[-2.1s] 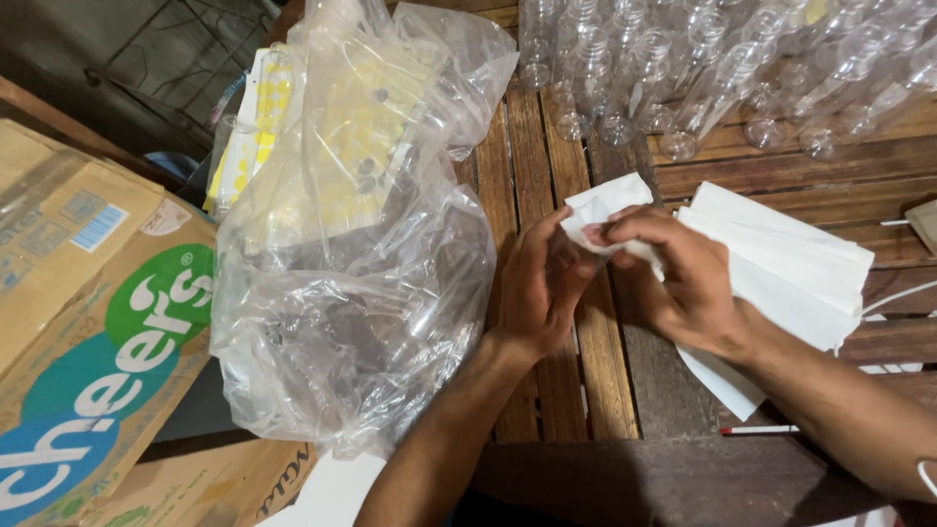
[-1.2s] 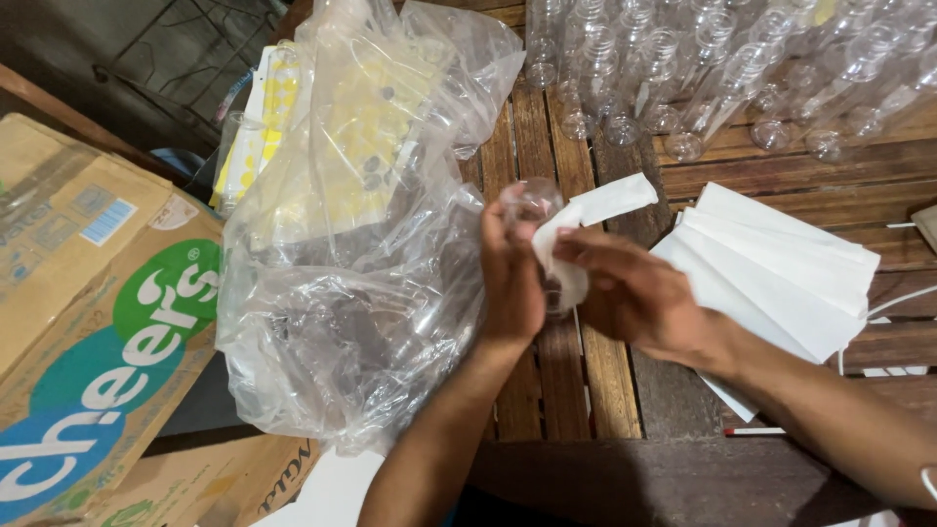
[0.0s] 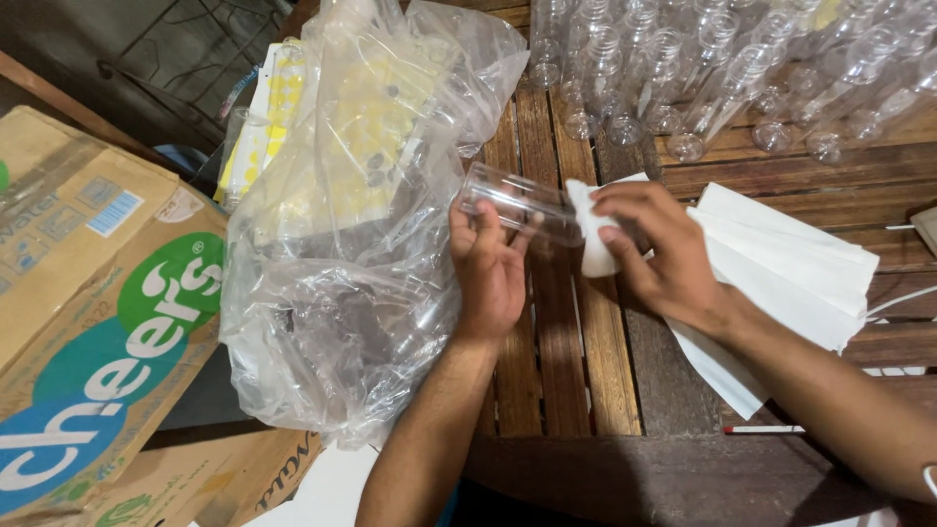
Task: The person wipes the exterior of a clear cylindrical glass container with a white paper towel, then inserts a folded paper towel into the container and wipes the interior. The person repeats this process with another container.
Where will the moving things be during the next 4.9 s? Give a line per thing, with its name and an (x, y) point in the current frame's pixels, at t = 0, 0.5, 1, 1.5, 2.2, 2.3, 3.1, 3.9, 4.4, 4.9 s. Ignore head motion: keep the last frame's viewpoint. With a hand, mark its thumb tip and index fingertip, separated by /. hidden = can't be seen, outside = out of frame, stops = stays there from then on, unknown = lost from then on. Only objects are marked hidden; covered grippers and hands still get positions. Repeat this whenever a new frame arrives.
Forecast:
clear plastic bottle: (523, 205) (536, 201) (552, 206) (556, 206) (584, 204) (589, 203) (590, 201) (608, 220) (642, 211) (591, 199)
white paper towel: (591, 228) (614, 196) (624, 190) (638, 199) (657, 190) (662, 185) (672, 180) (691, 196) (686, 153) (607, 213)
left hand: (479, 199)/(477, 190) (485, 203)/(475, 187) (502, 207)/(492, 203) (499, 209)/(490, 203) (547, 223)/(511, 199) (568, 234)/(516, 198) (529, 227)/(538, 216) (522, 222)/(554, 275) (640, 297)/(607, 233) (627, 271)/(591, 220)
right hand: (607, 228)/(596, 210) (626, 207)/(618, 174) (632, 208)/(626, 181) (632, 213)/(625, 172) (660, 187)/(638, 167) (664, 181)/(638, 176) (678, 181)/(653, 173) (695, 188)/(664, 160) (709, 144)/(675, 120) (603, 228)/(568, 200)

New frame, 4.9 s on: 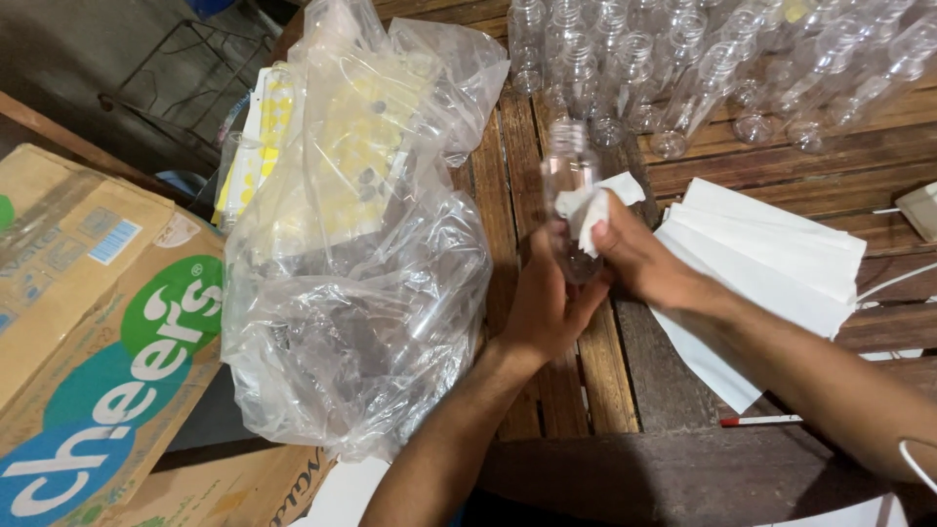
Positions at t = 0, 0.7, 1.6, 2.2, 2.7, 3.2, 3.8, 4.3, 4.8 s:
clear plastic bottle: (572, 202) (625, 227) (552, 232) (536, 223) (548, 224) (542, 228) (535, 220) (529, 192) (580, 240)
white paper towel: (587, 215) (649, 196) (597, 236) (611, 216) (623, 226) (597, 239) (590, 253) (600, 236) (577, 240)
left hand: (610, 271)/(575, 222) (644, 300)/(613, 243) (594, 252)/(572, 218) (540, 236)/(550, 205) (552, 233)/(558, 218) (578, 233)/(570, 236) (565, 235)/(556, 225) (545, 224)/(544, 202) (546, 243)/(594, 232)
right hand: (582, 230)/(550, 205) (643, 208)/(600, 171) (585, 267)/(559, 195) (574, 250)/(569, 175) (577, 254)/(591, 160) (579, 286)/(570, 186) (577, 277)/(561, 182) (568, 265)/(562, 179) (554, 217)/(576, 110)

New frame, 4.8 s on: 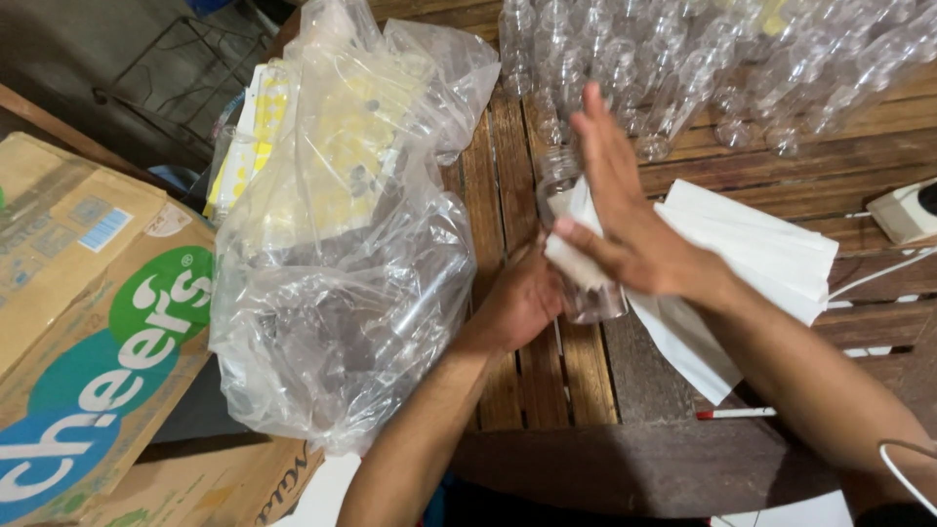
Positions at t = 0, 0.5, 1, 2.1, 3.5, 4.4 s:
clear plastic bottle: (580, 242) (553, 222) (555, 231) (526, 226) (538, 229) (541, 230)
white paper towel: (577, 242) (571, 267) hidden (579, 196) (537, 243) (551, 284)
left hand: (546, 244)/(594, 233) (549, 230)/(585, 219) (568, 244)/(584, 220) (548, 237)/(549, 215) (507, 214)/(547, 223) (508, 205)/(547, 206)
right hand: (554, 218)/(578, 110) (560, 226)/(567, 116) (653, 154)/(591, 121) (600, 217)/(583, 200) (556, 247)/(536, 246) (556, 290)/(541, 284)

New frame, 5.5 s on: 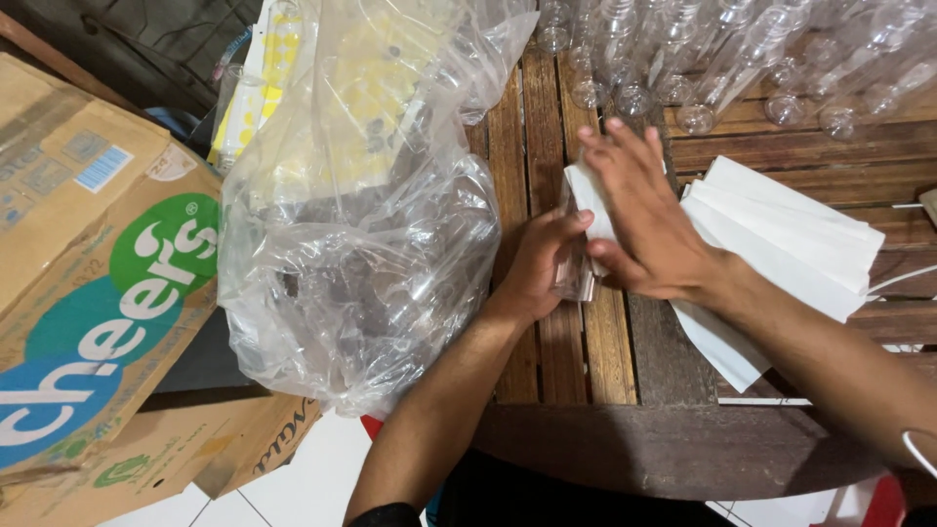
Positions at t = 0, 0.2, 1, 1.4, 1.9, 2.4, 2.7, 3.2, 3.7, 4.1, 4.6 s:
clear plastic bottle: (581, 231) (585, 231) (580, 210) (589, 236) (592, 244) (603, 250) (597, 248) (581, 242) (587, 245) (602, 237) (622, 182)
white paper towel: (591, 209) (605, 219) hidden hidden (620, 209) (645, 188) (629, 187) (608, 187) (614, 193) (617, 194) (675, 142)
left hand: (589, 219)/(602, 220) (598, 221)/(621, 232) (557, 194)/(581, 203) (657, 298)/(651, 181) (571, 205)/(612, 210) (576, 215)/(638, 254) (572, 214)/(633, 253) (555, 206)/(620, 240) (563, 204)/(613, 249) (594, 225)/(611, 253) (555, 210)/(598, 211)
right hand: (587, 234)/(580, 143) (610, 230)/(590, 164) (608, 169)/(544, 187) (580, 212)/(531, 171) (604, 137)/(560, 132) (635, 111)/(597, 138) (633, 119)/(590, 149) (604, 147)/(581, 168) (606, 157)/(614, 198) (609, 157)/(626, 193) (685, 101)/(690, 144)

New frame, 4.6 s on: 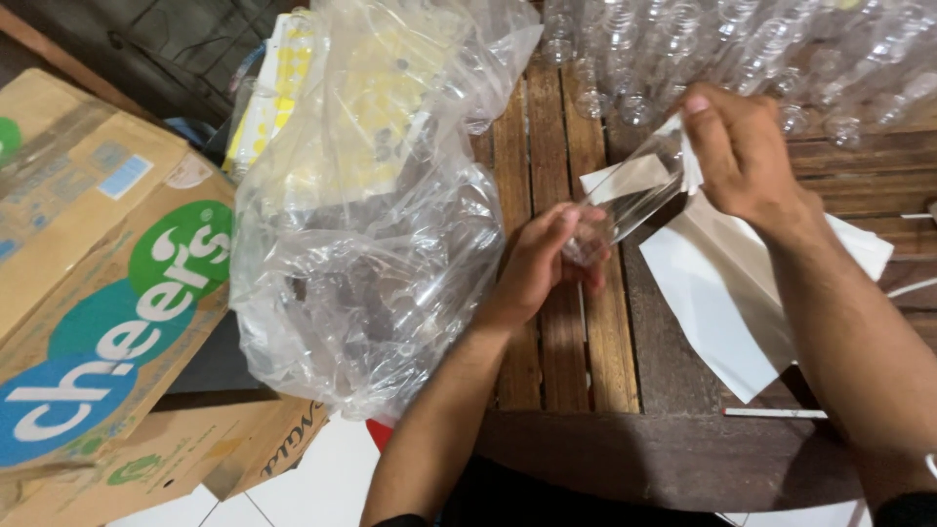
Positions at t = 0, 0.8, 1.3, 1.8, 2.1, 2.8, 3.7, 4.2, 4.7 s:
clear plastic bottle: (632, 190) (642, 165) (638, 173) (633, 175) (619, 173) (614, 171) (646, 184) (531, 163) (526, 190)
white paper towel: (685, 151) (710, 127) (701, 129) (692, 134) (680, 138) (669, 138) (718, 135) (584, 202) (581, 212)
left hand: (565, 217)/(608, 218) (584, 232)/(563, 183) (594, 238)/(554, 191) (589, 237)/(560, 196) (576, 230)/(554, 185) (580, 228)/(549, 170) (592, 240)/(591, 211) (576, 214)/(559, 176) (556, 215)/(553, 175)
right hand: (696, 111)/(700, 153) (734, 84)/(713, 124) (724, 89)/(719, 134) (710, 96)/(702, 140) (705, 104)/(691, 144) (686, 99)/(680, 138) (758, 79)/(666, 103) (570, 207)/(552, 156) (592, 208)/(570, 146)

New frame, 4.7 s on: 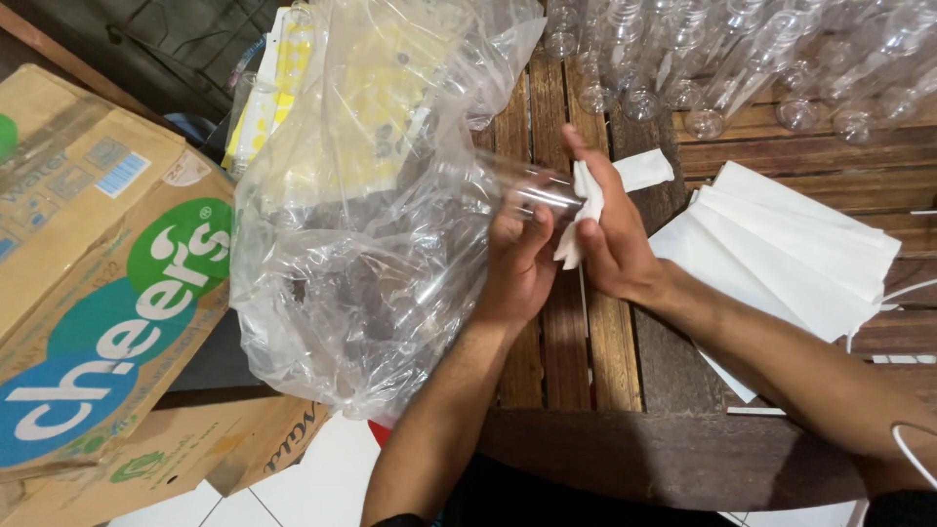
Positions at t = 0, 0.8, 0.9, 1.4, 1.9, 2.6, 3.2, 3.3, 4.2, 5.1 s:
clear plastic bottle: (524, 187) (506, 225) (506, 214) (502, 204) (515, 231) (515, 237) (526, 239) (522, 242) (519, 184) (532, 167)
white paper towel: (580, 209) (563, 180) (565, 185) (574, 183) (568, 195) (575, 184) (568, 177) (557, 186) (556, 174) (504, 213)
left hand: (555, 212)/(552, 172) (580, 221)/(525, 165) (571, 216)/(516, 163) (563, 212)/(507, 161) (573, 218)/(511, 173) (571, 219)/(510, 176) (584, 224)/(521, 176) (582, 225)/(521, 177) (528, 202)/(509, 159) (496, 188)/(516, 198)
right hand: (591, 205)/(569, 142) (614, 156)/(543, 157) (624, 154)/(547, 161) (637, 146)/(559, 163) (631, 152)/(540, 182) (653, 144)/(562, 162) (649, 139)/(556, 157) (628, 155)/(544, 168) (603, 181)/(542, 156) (537, 337)/(499, 246)

